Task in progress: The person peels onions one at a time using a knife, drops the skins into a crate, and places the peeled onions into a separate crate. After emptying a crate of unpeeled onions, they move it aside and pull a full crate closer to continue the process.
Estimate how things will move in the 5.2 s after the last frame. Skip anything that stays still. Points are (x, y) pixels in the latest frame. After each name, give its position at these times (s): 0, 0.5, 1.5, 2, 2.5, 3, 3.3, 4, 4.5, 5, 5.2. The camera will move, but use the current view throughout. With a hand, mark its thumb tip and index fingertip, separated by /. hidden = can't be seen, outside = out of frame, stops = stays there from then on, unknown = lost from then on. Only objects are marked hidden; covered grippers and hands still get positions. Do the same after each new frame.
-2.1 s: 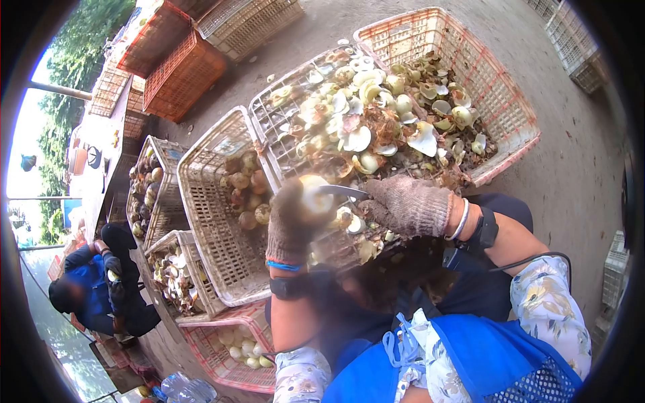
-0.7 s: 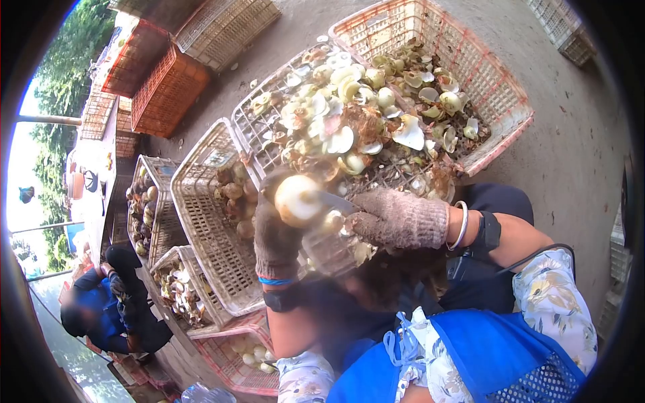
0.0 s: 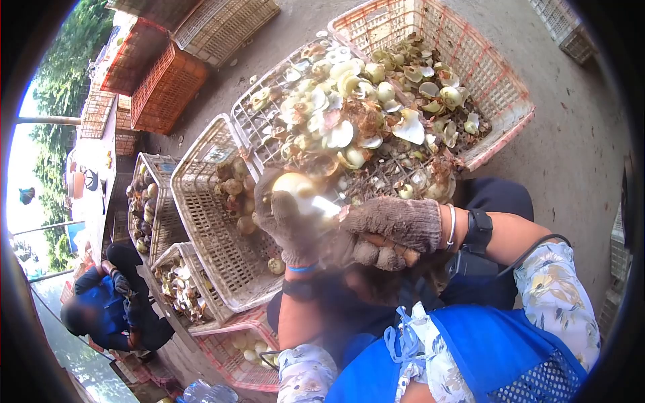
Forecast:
onion: (294, 193) (295, 196) (270, 200) (281, 203) (283, 199) (259, 190) (264, 194) (270, 192) (277, 185) (276, 203) (282, 206)
curved knife: (329, 207) (331, 206) (319, 193) (322, 196) (325, 207) (319, 183) (322, 172) (316, 179) (324, 180) (318, 195) (321, 200)
left hand: (292, 192)/(283, 172) (266, 186)/(289, 168) (230, 200)/(255, 172) (277, 191)/(276, 176) (274, 190)/(277, 175) (238, 197)/(250, 167) (225, 207)/(247, 169) (284, 191)/(267, 175) (303, 200)/(278, 174) (240, 199)/(272, 176) (289, 198)/(278, 181)
right hand: (361, 244)/(351, 255) (349, 241)/(346, 245) (350, 205)/(349, 188) (354, 209)/(357, 199) (351, 244)/(357, 247) (333, 230)/(336, 243) (334, 217)/(341, 210) (353, 191)/(360, 178) (360, 198)/(361, 184) (349, 208)/(348, 195) (353, 216)/(359, 201)

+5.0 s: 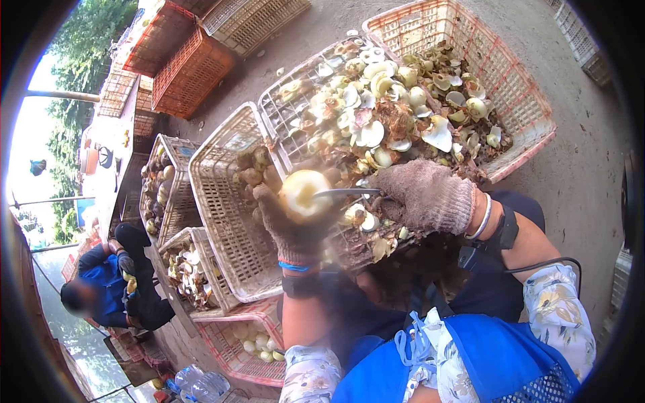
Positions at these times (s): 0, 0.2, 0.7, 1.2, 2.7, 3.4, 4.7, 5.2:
onion: (305, 195) (311, 199) (317, 192) (314, 183) (308, 170) (307, 163) (308, 172) (292, 172)
curved knife: (350, 191) (353, 197) (357, 207) (358, 206) hidden (341, 155) (332, 177) (329, 180)
left hand: (269, 187)/(303, 168) (321, 192)/(307, 174) (324, 190)/(310, 167) (310, 185)/(299, 161) (280, 174)/(303, 153) (266, 175)/(304, 150) (273, 177)/(293, 160) (249, 186)/(292, 153)
right hand: (380, 208)/(380, 194) (384, 215)/(390, 202) (371, 242)/(378, 245) (395, 272)/(382, 266) (380, 183)/(376, 143) (369, 193)/(358, 161) (353, 214)/(352, 194) (382, 200)/(365, 165)

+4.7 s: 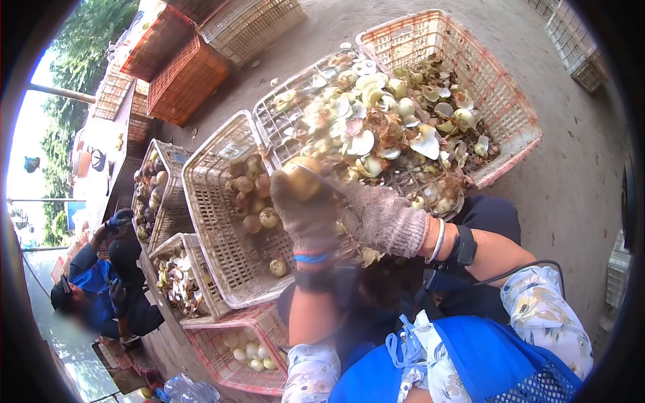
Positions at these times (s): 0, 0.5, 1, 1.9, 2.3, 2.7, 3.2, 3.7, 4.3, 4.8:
onion: (301, 177) (286, 176) (282, 182) (327, 186) (339, 182) (326, 193) (344, 180) (328, 177) (339, 183) (346, 189)
curved knife: (324, 181) (323, 183) (311, 199) (330, 165) (329, 197) (355, 99) (374, 121) (361, 110) (371, 115) (381, 86)
left hand: (269, 181)/(287, 166) (246, 188)/(287, 158) (293, 182)/(283, 168) (341, 190)/(333, 173) (353, 201)/(347, 183) (342, 187)/(325, 162) (355, 198)/(333, 157) (338, 192)/(321, 156) (359, 198)/(344, 171) (348, 195)/(351, 164)
right hand: (344, 217)/(343, 198) (372, 203)/(356, 169) (363, 202)/(334, 175) (351, 201)/(342, 167) (362, 189)/(361, 176) (375, 140)/(378, 115) (358, 161)/(358, 148) (361, 149)/(374, 112) (356, 167)/(355, 151) (372, 139)/(374, 101)

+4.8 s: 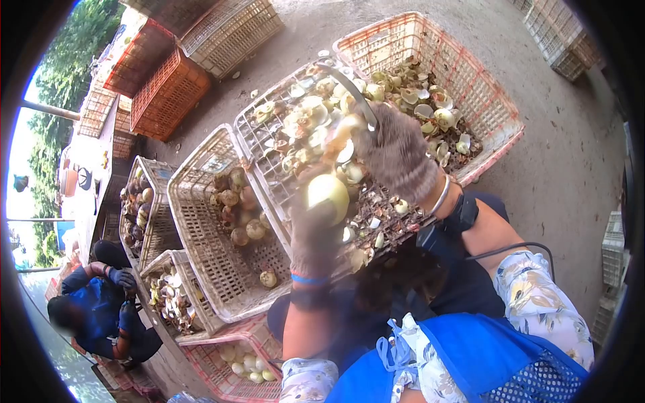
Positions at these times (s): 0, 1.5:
onion: (326, 197) (328, 185)
left hand: (328, 203)/(330, 172) (345, 199)/(324, 170)
right hand: (349, 146)/(348, 108) (342, 177)/(339, 163)

